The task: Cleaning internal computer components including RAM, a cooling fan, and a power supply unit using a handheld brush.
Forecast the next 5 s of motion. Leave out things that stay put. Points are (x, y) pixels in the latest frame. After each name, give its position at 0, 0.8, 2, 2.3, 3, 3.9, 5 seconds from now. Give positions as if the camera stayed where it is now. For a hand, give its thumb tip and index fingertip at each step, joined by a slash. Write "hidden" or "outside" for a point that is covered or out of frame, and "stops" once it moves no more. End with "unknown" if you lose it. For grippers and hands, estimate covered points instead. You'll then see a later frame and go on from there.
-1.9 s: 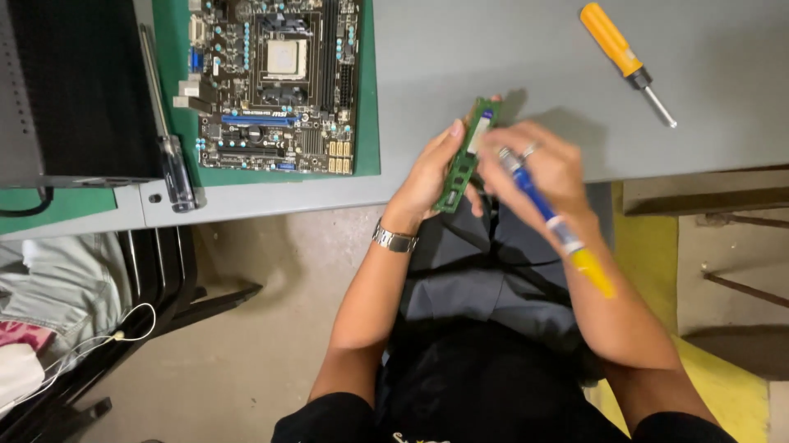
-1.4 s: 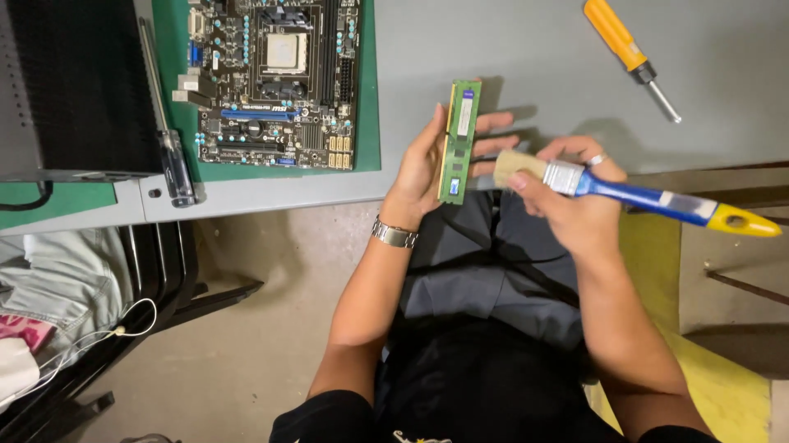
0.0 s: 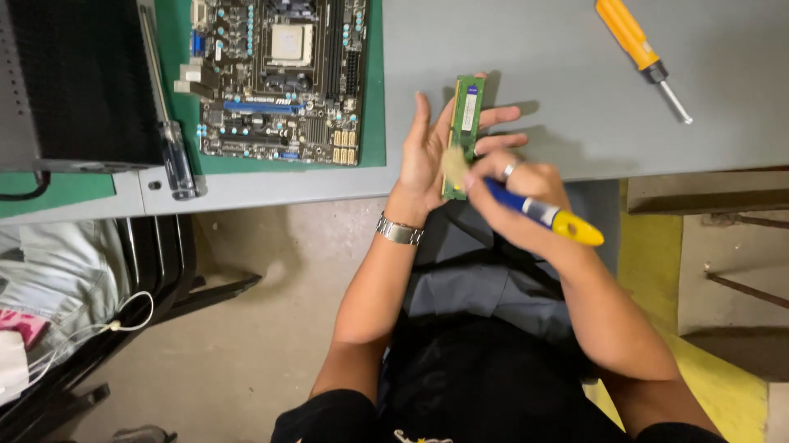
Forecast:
green RAM stick: (462, 135) (465, 137) (458, 141) (465, 136) (472, 152) (471, 150) (474, 156)
blue and yellow paintbrush: (520, 204) (577, 195) (541, 223) (585, 196) (581, 196) (543, 195) (538, 166)
left hand: (420, 97)/(484, 77) (444, 98)/(497, 87) (442, 103)/(491, 89) (458, 110)/(482, 103) (469, 118)/(476, 117) (446, 102)/(490, 95) (433, 97)/(487, 96)
right hand: (471, 176)/(475, 178) (496, 171)/(499, 172) (483, 200)/(481, 199) (519, 159)/(517, 157) (508, 189)/(511, 179) (489, 185)/(493, 176) (481, 151)/(483, 134)

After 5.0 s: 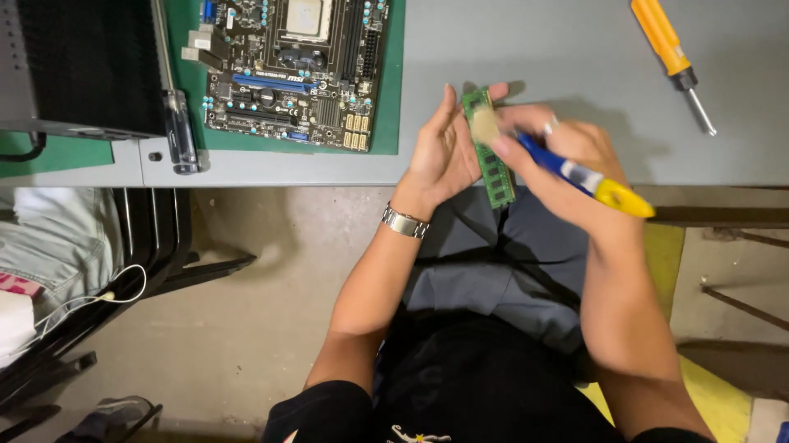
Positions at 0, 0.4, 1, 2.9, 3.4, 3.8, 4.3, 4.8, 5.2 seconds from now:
green RAM stick: (489, 150) (515, 165) (496, 158) hidden outside hidden hidden hidden hidden
blue and yellow paintbrush: (557, 166) (614, 180) (584, 244) (556, 145) (563, 136) (590, 143) (665, 170) (664, 172) (678, 141)
silver coin cell battery: hidden hidden hidden hidden hidden hidden (502, 66) (526, 134) (522, 135)
left hand: (452, 85)/(509, 88) (478, 96)/(497, 107) (477, 93)/(492, 113) unknown
right hand: (500, 145)/(503, 128) (530, 152)/(527, 135) (533, 245)/(528, 237) (523, 117)/(518, 92) (532, 121)/(521, 106) (555, 117)/(574, 91) (620, 157)/(631, 123) (593, 146)/(588, 132) (605, 124)/(593, 119)

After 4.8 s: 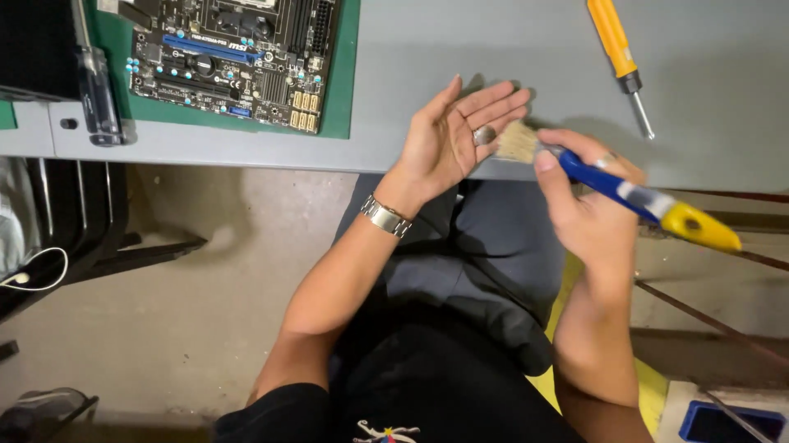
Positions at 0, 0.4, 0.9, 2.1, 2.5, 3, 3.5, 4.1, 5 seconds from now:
blue and yellow paintbrush: (607, 183) (621, 154) (563, 170) (538, 191) (516, 172) (608, 187) (583, 193) (595, 139) (536, 158)
left hand: (461, 78)/(516, 86) (450, 76)/(519, 90) (446, 75)/(524, 96) (442, 68)/(521, 84) (439, 72)/(517, 84) (439, 69)/(524, 85) (441, 68)/(527, 88) (430, 63)/(528, 77) (427, 66)/(520, 75)
right hand: (545, 153)/(541, 138) (557, 132)/(547, 126) (511, 143)/(508, 129) (511, 153)/(522, 139) (485, 143)/(519, 122) (558, 175)/(538, 166) (527, 159)/(525, 140) (532, 131)/(517, 121) (477, 146)/(471, 131)

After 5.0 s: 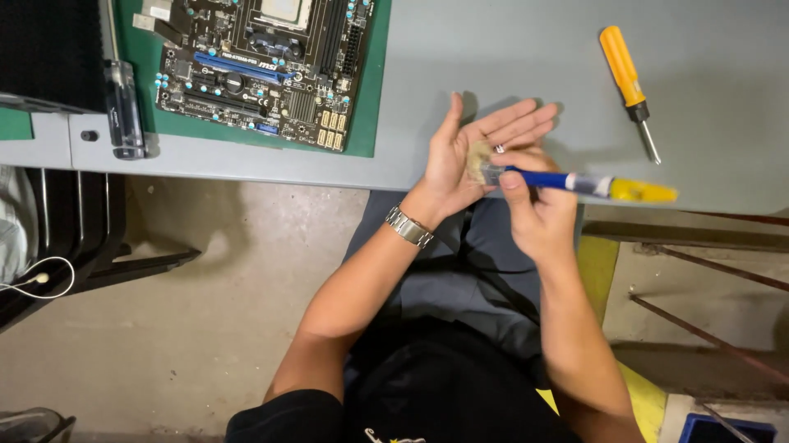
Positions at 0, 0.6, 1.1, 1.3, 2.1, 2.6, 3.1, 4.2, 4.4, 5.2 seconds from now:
blue and yellow paintbrush: (557, 181) (570, 210) (511, 216) (526, 199) (568, 162) (585, 164) (585, 168) (644, 160) (551, 167) (646, 109)
silver coin cell battery: hidden (487, 164) hidden hidden hidden outside outside hidden hidden hidden
black CPU cooling fan: hidden hidden outside outside outside outside outside (498, 141) stops
left hand: (449, 91)/(537, 102) (465, 103)/(527, 116) (467, 106)/(526, 132) (503, 143)/(512, 144) outside outside outside (500, 191)/(478, 101) (495, 184)/(477, 107) (498, 181)/(490, 142)
right hand: (502, 168)/(495, 154) (542, 179)/(539, 164) (491, 166)/(494, 162) (501, 160)/(503, 155) (536, 130)/(540, 124) (554, 138)/(558, 130) (560, 137)/(566, 123) (585, 152)/(588, 138) (504, 153)/(503, 133) (585, 107)/(589, 99)

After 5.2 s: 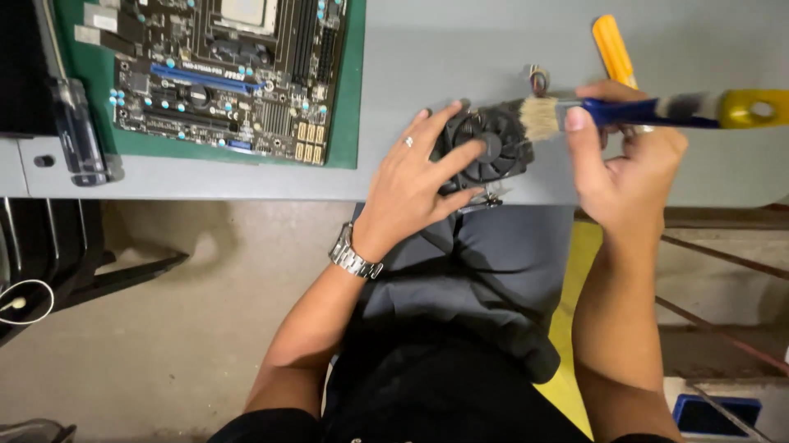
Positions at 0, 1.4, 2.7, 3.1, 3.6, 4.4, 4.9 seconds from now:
blue and yellow paintbrush: (641, 112) (608, 110) (609, 142) (599, 148) (613, 134) (619, 133) (562, 151)
right hand: (577, 111)/(581, 100) (555, 117)/(551, 105) (556, 138)/(556, 124) (555, 133)/(559, 126) (527, 142)/(551, 139) (560, 104)/(584, 137) (521, 123)/(544, 152)

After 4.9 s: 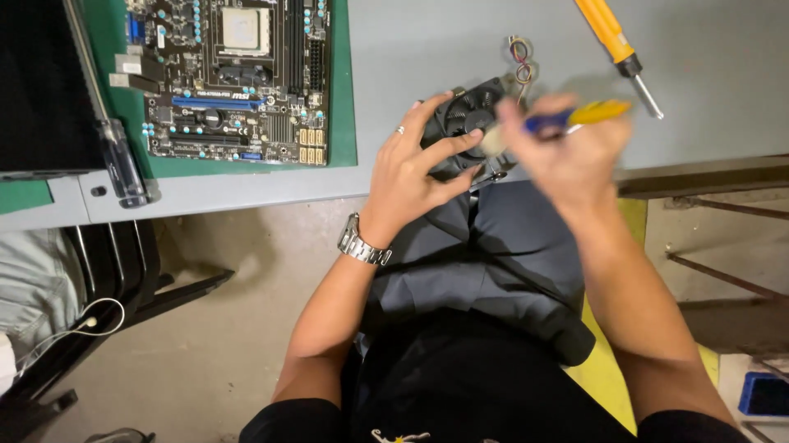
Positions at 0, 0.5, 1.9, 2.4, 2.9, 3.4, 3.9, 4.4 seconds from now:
blue and yellow paintbrush: (552, 122) (569, 143) (546, 126) (633, 85) (567, 133) (600, 112) (571, 105) (613, 101)
left hand: (478, 163)/(481, 135) (478, 166)/(480, 139) (480, 168)/(480, 132) (483, 166)/(481, 116) (484, 168)/(474, 129) (482, 166)/(479, 120) (484, 169)/(481, 135) (479, 171)/(481, 116)
right hand: (507, 100)/(534, 125) (496, 126)/(513, 143) (496, 120)/(520, 134) (537, 82)/(546, 92) (526, 97)/(528, 136) (525, 95)/(542, 118) (516, 85)/(535, 105) (515, 116)/(536, 130)

